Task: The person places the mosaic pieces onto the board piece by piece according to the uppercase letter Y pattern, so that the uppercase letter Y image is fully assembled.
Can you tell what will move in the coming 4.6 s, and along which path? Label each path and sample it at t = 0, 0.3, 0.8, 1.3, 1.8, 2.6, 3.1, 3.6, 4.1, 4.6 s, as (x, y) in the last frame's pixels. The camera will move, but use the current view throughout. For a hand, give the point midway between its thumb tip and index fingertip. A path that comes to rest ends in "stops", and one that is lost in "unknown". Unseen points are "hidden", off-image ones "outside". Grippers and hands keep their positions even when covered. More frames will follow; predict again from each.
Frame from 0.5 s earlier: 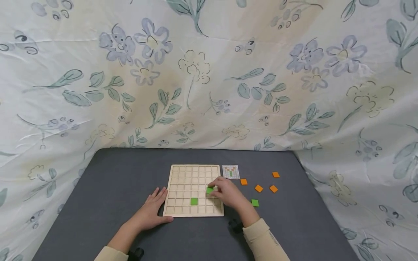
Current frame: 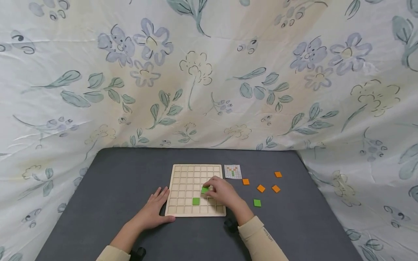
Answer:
green square mosaic tile: (204, 190) (201, 192) (197, 193) stops
right hand: (205, 192) (200, 193) (196, 194) (191, 193) (198, 192) (220, 194) (231, 193) (248, 194) (258, 201) (257, 206)

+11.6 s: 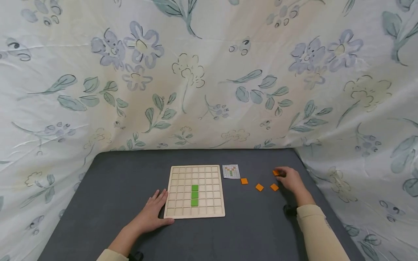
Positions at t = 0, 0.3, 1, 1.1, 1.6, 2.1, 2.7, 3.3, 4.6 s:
orange square mosaic tile: (276, 173) (275, 173) (270, 173) (268, 173) (253, 175) (240, 175) (224, 174) (207, 172) (185, 174)
right hand: (278, 174) (277, 174) (272, 175) (269, 175) (255, 176) (241, 176) (224, 177) (206, 175) (184, 176)

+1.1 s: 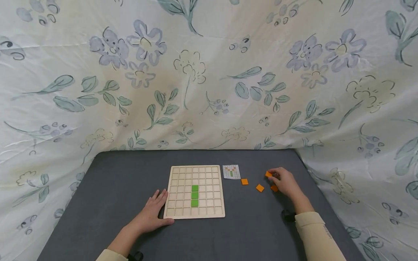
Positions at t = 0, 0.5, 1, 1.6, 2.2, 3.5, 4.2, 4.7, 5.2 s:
orange square mosaic tile: (268, 174) (254, 175) (241, 175) (224, 175) (207, 172) (185, 174) (181, 178) stops
right hand: (270, 176) (255, 176) (242, 177) (225, 177) (207, 175) (185, 176) (181, 177) (186, 182) (219, 183)

